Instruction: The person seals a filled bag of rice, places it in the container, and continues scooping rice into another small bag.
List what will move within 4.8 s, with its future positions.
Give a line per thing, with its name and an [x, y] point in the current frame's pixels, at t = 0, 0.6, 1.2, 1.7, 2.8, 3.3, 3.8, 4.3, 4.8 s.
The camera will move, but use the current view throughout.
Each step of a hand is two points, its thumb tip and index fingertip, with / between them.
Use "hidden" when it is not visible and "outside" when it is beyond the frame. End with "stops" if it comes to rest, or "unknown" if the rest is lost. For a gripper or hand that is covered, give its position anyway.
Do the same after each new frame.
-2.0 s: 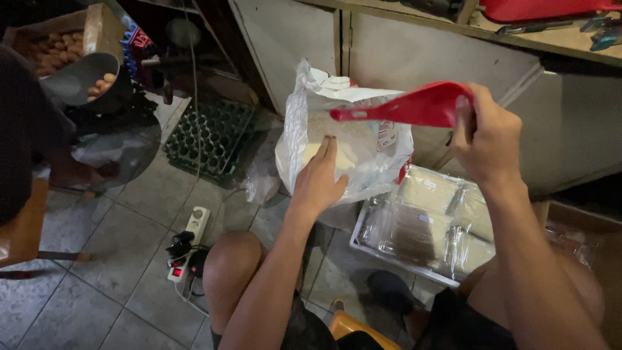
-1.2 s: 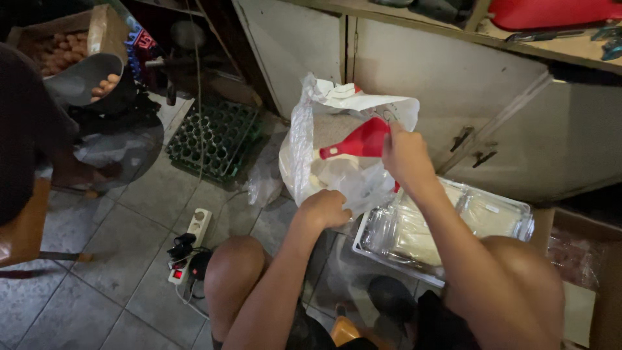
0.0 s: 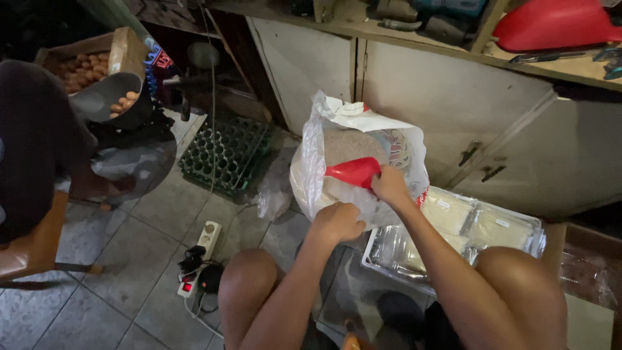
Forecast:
red plastic scoop: [352, 172] [386, 156] [420, 153] [432, 165] [418, 165] [423, 155] [397, 145] [368, 169] [374, 158]
small clear plastic bag: [348, 197] [349, 185] [362, 178] [359, 183] [359, 183] [360, 181] [347, 188] stops
left hand: [362, 221]/[354, 219] [362, 213]/[357, 196] [361, 194]/[352, 162] [360, 193]/[348, 158] [363, 201]/[351, 162] [361, 195]/[348, 159] [359, 223]/[350, 221] stops
right hand: [374, 176]/[375, 178] [412, 163]/[409, 165] [459, 160]/[451, 163] [478, 167]/[472, 176] [457, 159]/[454, 153] [462, 147]/[455, 137] [428, 145]/[428, 129] [374, 172]/[382, 165] [383, 172]/[387, 170]

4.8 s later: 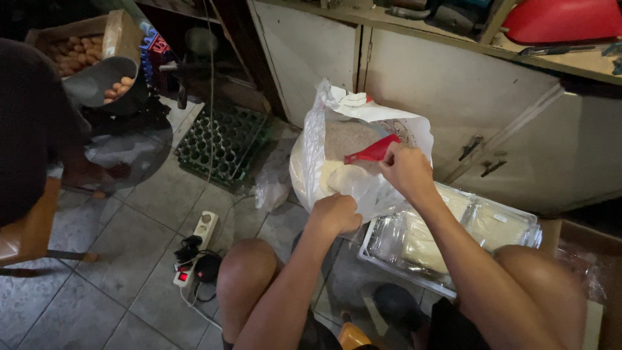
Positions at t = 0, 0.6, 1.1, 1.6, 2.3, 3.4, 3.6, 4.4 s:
red plastic scoop: [375, 152] [378, 151] [372, 158] [371, 156] [376, 141] [438, 160] [435, 157] [433, 141]
small clear plastic bag: [350, 182] [360, 173] [345, 177] [354, 169] [351, 174] [361, 166] stops
left hand: [359, 215]/[351, 215] [358, 184]/[357, 186] [384, 201]/[380, 199] [353, 196]/[357, 167] [358, 210]/[355, 191] [353, 175]/[353, 171] [367, 188]/[351, 153] [358, 176]/[359, 179]
right hand: [384, 165]/[388, 163] [395, 152]/[402, 148] [390, 159]/[392, 159] [391, 153]/[394, 151] [399, 144]/[399, 154] [485, 158]/[476, 171] [478, 154]/[481, 160] [485, 133]/[481, 134]

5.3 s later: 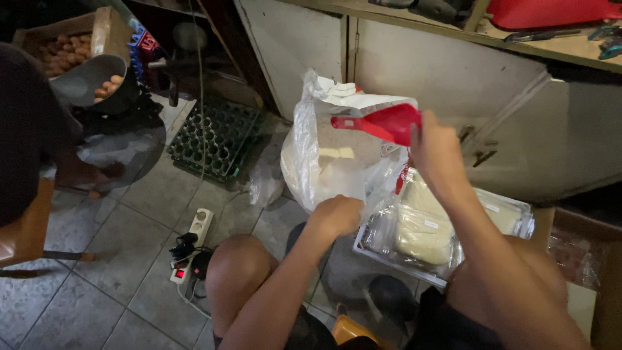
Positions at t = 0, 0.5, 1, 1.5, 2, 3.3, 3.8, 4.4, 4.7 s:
red plastic scoop: [383, 123] [342, 137] [342, 159] [351, 141] [392, 128] [425, 140] [419, 136] [406, 123] [355, 130]
small clear plastic bag: [341, 180] [340, 178] [336, 186] [339, 170] [348, 154] [347, 160] [346, 159] [344, 175] [340, 180]
left hand: [356, 213]/[357, 219] [356, 215]/[354, 219] [354, 215]/[349, 218] [359, 196]/[354, 186] [342, 188]/[347, 170] [318, 174]/[328, 173] [331, 167]/[331, 154] [353, 204]/[351, 198] [350, 217]/[343, 219]
right hand: [415, 127]/[422, 132] [368, 140]/[365, 137] [363, 162]/[364, 162] [369, 149]/[373, 153] [413, 144]/[414, 144] [468, 140]/[464, 133] [463, 126]/[454, 114] [451, 116]/[444, 105] [381, 131]/[380, 117]

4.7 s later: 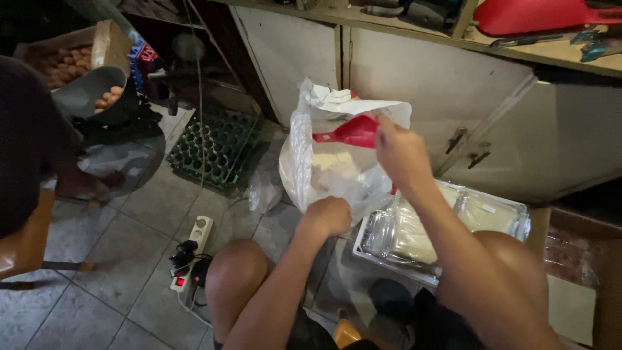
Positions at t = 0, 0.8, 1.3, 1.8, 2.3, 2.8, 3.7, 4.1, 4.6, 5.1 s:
red plastic scoop: [352, 132] [338, 166] [347, 160] [376, 142] [403, 137] [407, 142] [398, 141] [416, 121] [365, 135] [332, 154]
small clear plastic bag: [338, 182] [334, 191] [338, 185] [346, 163] [344, 160] [342, 158] [341, 160] [350, 156] [339, 183] [328, 185]
left hand: [349, 218]/[342, 220] [349, 222]/[339, 223] [349, 213]/[341, 215] [348, 195]/[340, 180] [340, 179]/[324, 159] [343, 180]/[323, 157] [345, 182]/[324, 157] [345, 178]/[328, 155] [343, 218]/[334, 221] [342, 218]/[334, 222]
right hand: [377, 133]/[376, 120] [357, 169]/[355, 175] [362, 170]/[367, 171] [406, 151]/[403, 149] [441, 145]/[435, 145] [442, 144]/[439, 140] [437, 136]/[425, 121] [466, 120]/[453, 101] [395, 134]/[389, 117] [354, 154]/[349, 145]

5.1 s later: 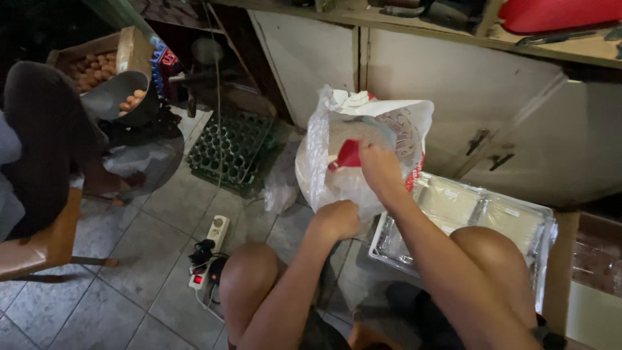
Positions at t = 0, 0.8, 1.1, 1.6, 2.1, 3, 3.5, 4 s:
red plastic scoop: [348, 156] [349, 166] [360, 162] [378, 159] [406, 140] [430, 141] stops
small clear plastic bag: [344, 186] [346, 190] [349, 184] [356, 181] [363, 174] [355, 165] stops
left hand: [358, 220]/[350, 223] [356, 215]/[349, 219] [360, 209]/[353, 209] [365, 211]/[358, 204] [359, 187]/[351, 173] [349, 182]/[338, 169] [351, 182]/[338, 169] [354, 185]/[344, 164]
right hand: [370, 155]/[365, 146] [366, 171]/[365, 172] [380, 166]/[379, 169] [408, 165]/[404, 166] [442, 151]/[437, 147] [472, 136]/[461, 137] [478, 128]/[466, 120] [477, 125]/[462, 117]

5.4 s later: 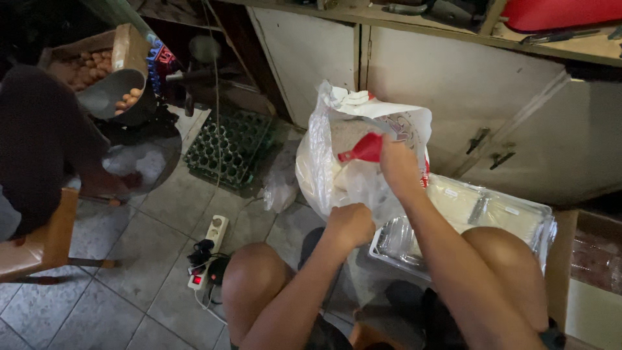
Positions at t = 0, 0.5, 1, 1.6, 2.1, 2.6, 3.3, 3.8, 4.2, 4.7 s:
red plastic scoop: [363, 150] [353, 168] [366, 165] [381, 163] [401, 140] [421, 133] [432, 135] [431, 132] [431, 117] [363, 156]
small clear plastic bag: [358, 184] [354, 195] [358, 192] [356, 184] [366, 175] [364, 163] [360, 163] [360, 159] [365, 166] [354, 182]
left hand: [373, 222]/[362, 223] [371, 225]/[360, 225] [374, 220]/[361, 219] [373, 211]/[366, 209] [365, 195]/[356, 174] [360, 183]/[343, 160] [356, 182]/[344, 163] [355, 181]/[343, 161] [351, 186]/[345, 200] [359, 208]/[354, 219]
right hand: [388, 152]/[384, 149] [371, 167]/[369, 170] [389, 168]/[384, 168] [412, 169]/[405, 166] [433, 151]/[429, 145] [459, 143]/[452, 140] [478, 137]/[463, 137] [476, 127]/[462, 114] [485, 119]/[472, 98] [390, 159]/[398, 149]

